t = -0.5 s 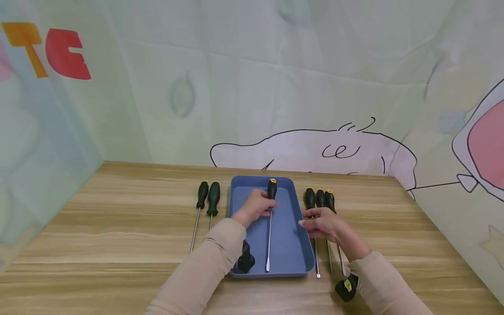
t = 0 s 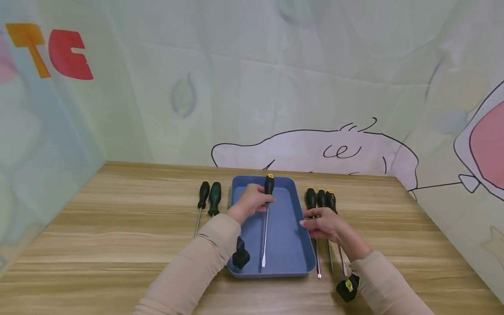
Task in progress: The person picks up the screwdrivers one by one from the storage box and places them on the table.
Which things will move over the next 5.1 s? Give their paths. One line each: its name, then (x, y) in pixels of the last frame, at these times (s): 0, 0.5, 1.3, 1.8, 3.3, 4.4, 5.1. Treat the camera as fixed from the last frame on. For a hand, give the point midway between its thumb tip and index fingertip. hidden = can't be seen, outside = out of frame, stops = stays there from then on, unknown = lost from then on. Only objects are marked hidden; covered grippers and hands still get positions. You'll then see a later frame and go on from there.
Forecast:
long flathead screwdriver with black handle and yellow cap: (267, 218) (261, 216) (249, 215) (244, 215) (215, 219) (192, 222) (184, 224)
left hand: (262, 195) (258, 194) (245, 192) (241, 191) (214, 193) (193, 196) (184, 198)

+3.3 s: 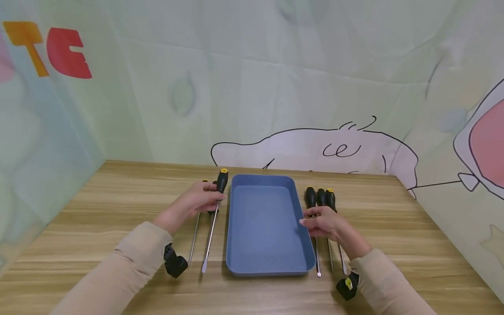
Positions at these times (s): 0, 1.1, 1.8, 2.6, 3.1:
long flathead screwdriver with black handle and yellow cap: (214, 218) (192, 221) (183, 223) (179, 223) (179, 223)
left hand: (213, 192) (192, 195) (183, 197) (178, 199) (179, 200)

